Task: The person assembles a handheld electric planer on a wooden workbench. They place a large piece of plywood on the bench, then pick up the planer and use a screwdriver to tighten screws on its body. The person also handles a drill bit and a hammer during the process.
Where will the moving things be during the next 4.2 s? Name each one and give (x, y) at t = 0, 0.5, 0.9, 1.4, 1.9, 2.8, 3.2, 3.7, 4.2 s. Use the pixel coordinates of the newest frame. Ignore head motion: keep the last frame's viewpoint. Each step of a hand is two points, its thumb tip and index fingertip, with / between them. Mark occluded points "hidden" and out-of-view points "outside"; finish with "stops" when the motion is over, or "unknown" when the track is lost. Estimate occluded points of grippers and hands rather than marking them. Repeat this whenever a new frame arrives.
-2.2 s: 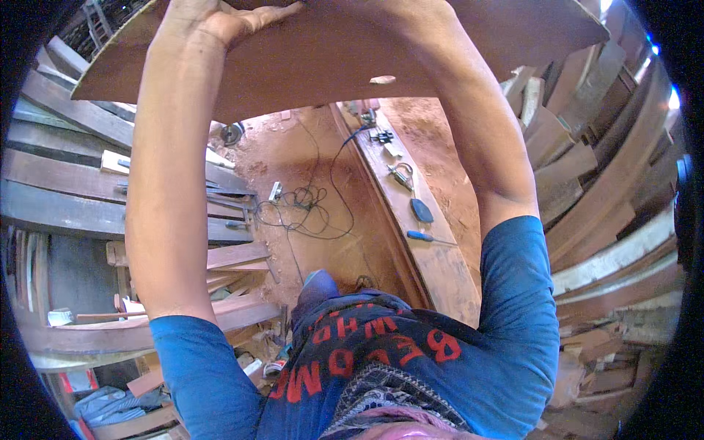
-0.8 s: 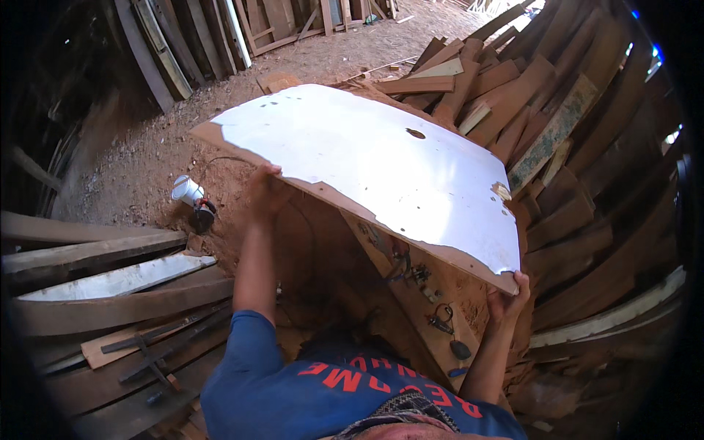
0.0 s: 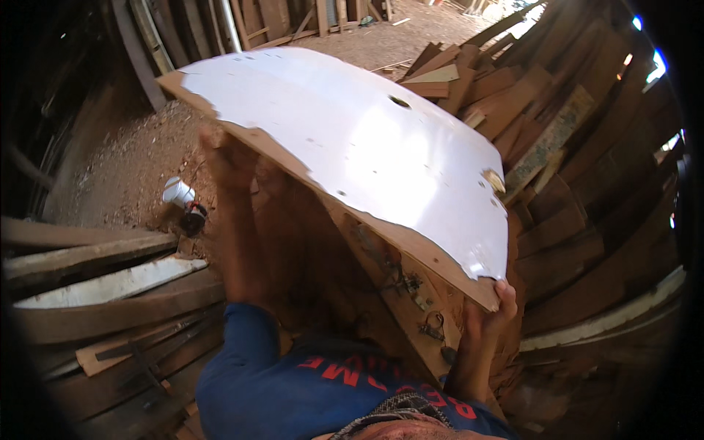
large plywood sheet with a hole: (357, 159) (323, 136) (381, 89) (340, 188) (355, 185) (369, 223) (378, 187) (383, 181) (384, 173)
metal cylindrical cutter shaft: (430, 331) (430, 331) (430, 331) (430, 331) (430, 331) (430, 331) (430, 331) (424, 330) (451, 318)
left hand: (203, 135)/(237, 114) (157, 111)/(163, 102) outside (316, 256)/(325, 255) (280, 256)/(276, 254) (351, 291)/(362, 278) (298, 244)/(311, 226) (305, 239)/(316, 217) (298, 237)/(310, 215)
right hand: (504, 283)/(486, 257) (484, 207)/(500, 177) (424, 186)/(453, 163) (373, 171)/(376, 164) (436, 214)/(445, 200) (439, 229)/(436, 226) (449, 303)/(454, 297) (428, 339)/(433, 329) (443, 324)/(449, 321)

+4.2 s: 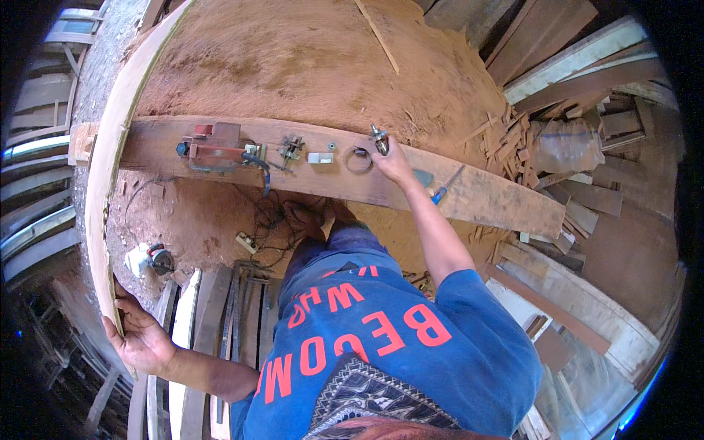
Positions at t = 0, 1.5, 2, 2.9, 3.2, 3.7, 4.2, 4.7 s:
large plywood sheet with a hole: (104, 165) (118, 117) (116, 131) (119, 132) (121, 131) (117, 143) (119, 139) (125, 143)
metal cylindrical cutter shaft: (380, 140) (366, 127) (384, 116) (493, 196) (501, 201) (510, 182) (504, 201) (507, 204)
black drive belt loop: (359, 159) (366, 140) (382, 137) (485, 203) (483, 197) stops
thin wooden stick: hidden (429, 168) (450, 197) (476, 235) (466, 235) (481, 213) (493, 193) (498, 217)
left hand: (108, 321)/(103, 286) (101, 299)/(101, 267) (105, 298)/(104, 266) (118, 295)/(116, 270) (120, 295)/(119, 270) (115, 293)/(113, 270) (120, 295)/(118, 272) (128, 300)/(127, 274)
right hand: (375, 154)/(382, 143) (370, 135)/(365, 122) (384, 131)/(379, 118) (482, 200)/(489, 198) (491, 200)/(494, 202) (502, 182)/(510, 183) (497, 205)/(503, 205) (501, 201)/(513, 203)

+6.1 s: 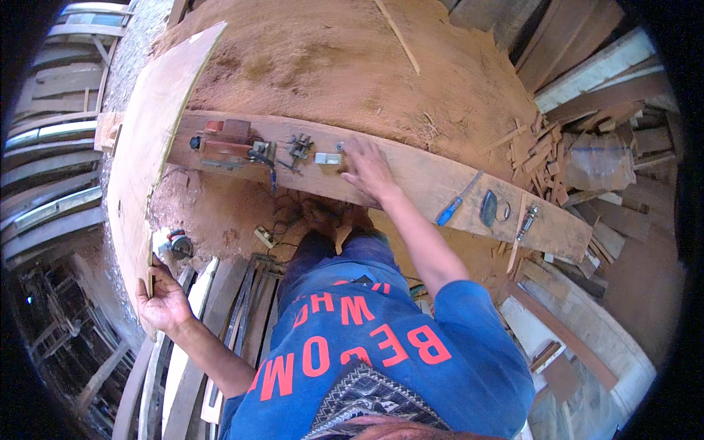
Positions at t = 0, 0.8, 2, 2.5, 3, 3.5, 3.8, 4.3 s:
large plywood sheet with a hole: (143, 154) (144, 152) (149, 131) (144, 156) (154, 148) (145, 157) (141, 166) (154, 175)
red electric planer: (229, 145) (229, 145) (229, 145) (229, 145) (229, 145) (229, 145) (235, 146) (308, 165)
small silver metal block: (328, 158) (339, 149) (504, 206) (501, 210) (501, 210) (501, 210) (501, 210) hidden
dark metal blade bracket: (299, 147) (299, 147) (299, 147) (297, 150) (390, 155) (476, 196) (467, 207) (467, 207)
left hand: (137, 282)/(140, 256) (142, 280)/(148, 257) (139, 279)/(143, 257) (147, 282)/(151, 257) (152, 281)/(160, 259) (150, 283)/(155, 257) (152, 284)/(154, 258) (211, 261)/(218, 248)
right hand: (350, 171)/(348, 147) (346, 160)/(347, 150) (498, 212)/(508, 213) (312, 148)/(305, 138) (396, 162)/(400, 154) (462, 189)/(482, 186) (254, 153)/(254, 129) (317, 174)/(317, 156)

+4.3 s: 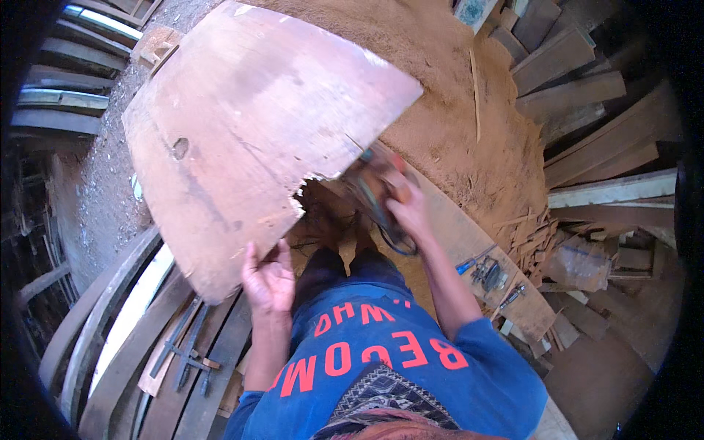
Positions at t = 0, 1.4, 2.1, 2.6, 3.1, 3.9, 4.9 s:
large plywood sheet with a hole: (253, 126) (238, 134) (249, 111) (255, 110) (255, 110) (254, 107) (269, 111)
red electric planer: (380, 187) (326, 126) (335, 122) (320, 117) stops
left hand: (249, 244)/(259, 233) (262, 224)/(249, 227) (285, 209)/(253, 209) (270, 220)/(249, 212) (304, 385)/(301, 382) (239, 194)/(241, 197) (233, 189)/(236, 192)
right hand: (386, 199)/(389, 182) (329, 121)/(329, 117) (345, 125)/(347, 118) (361, 126)/(369, 107) (406, 189)/(406, 180) (400, 118)/(400, 122) (313, 130)/(322, 121)

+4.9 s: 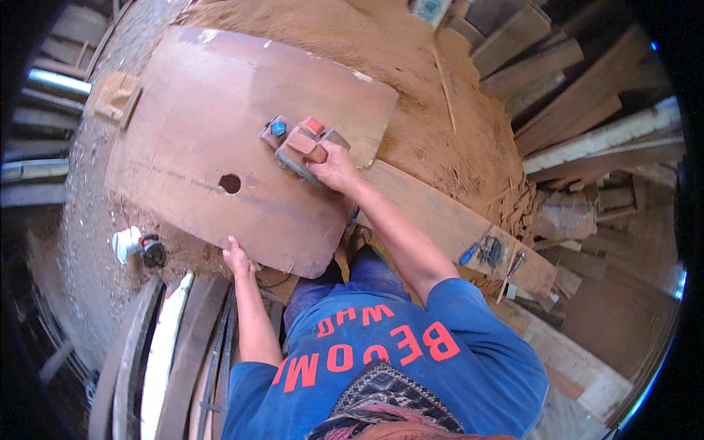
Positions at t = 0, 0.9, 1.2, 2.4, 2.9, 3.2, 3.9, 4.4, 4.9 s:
large plywood sheet with a hole: (251, 148) (288, 164) stops
red electric planer: (305, 150) (450, 227) stops
left hand: (230, 236)/(232, 238) (297, 291)/(298, 301) (334, 283)/(326, 297) (432, 313)/(427, 304) (437, 295)/(434, 288) (432, 290)/(430, 287) (400, 339)/(401, 329) (401, 329)/(402, 319) (400, 339)/(402, 329)
right hand: (308, 163)/(313, 152) (464, 264)/(477, 250) (407, 335)/(406, 333) (315, 388)/(312, 386) (290, 432)/(288, 430) (287, 424)/(285, 423) (298, 429)/(295, 426) (301, 432)/(297, 429) (304, 436)/(302, 433)

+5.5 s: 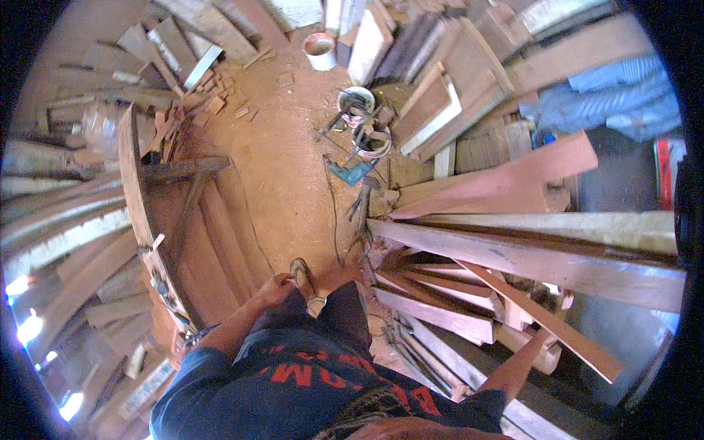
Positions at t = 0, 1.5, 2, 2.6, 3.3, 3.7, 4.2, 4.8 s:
dark-handled hammer: hidden hidden (351, 115) (348, 87) (212, 347) (205, 371) (214, 390) (221, 390)
left hand: (292, 286)/(290, 278) (204, 279)/(205, 277) (246, 288)/(247, 288) (254, 304)/(254, 302) (245, 396)/(246, 396) (241, 389)/(242, 394) stops
right hand: (547, 298)/(549, 297) (295, 210)/(296, 211) (342, 124)/(342, 130) (339, 106)/(341, 109) (215, 348)/(214, 346) (208, 372)/(207, 370) (215, 388)/(213, 387) (220, 385)/(216, 389)

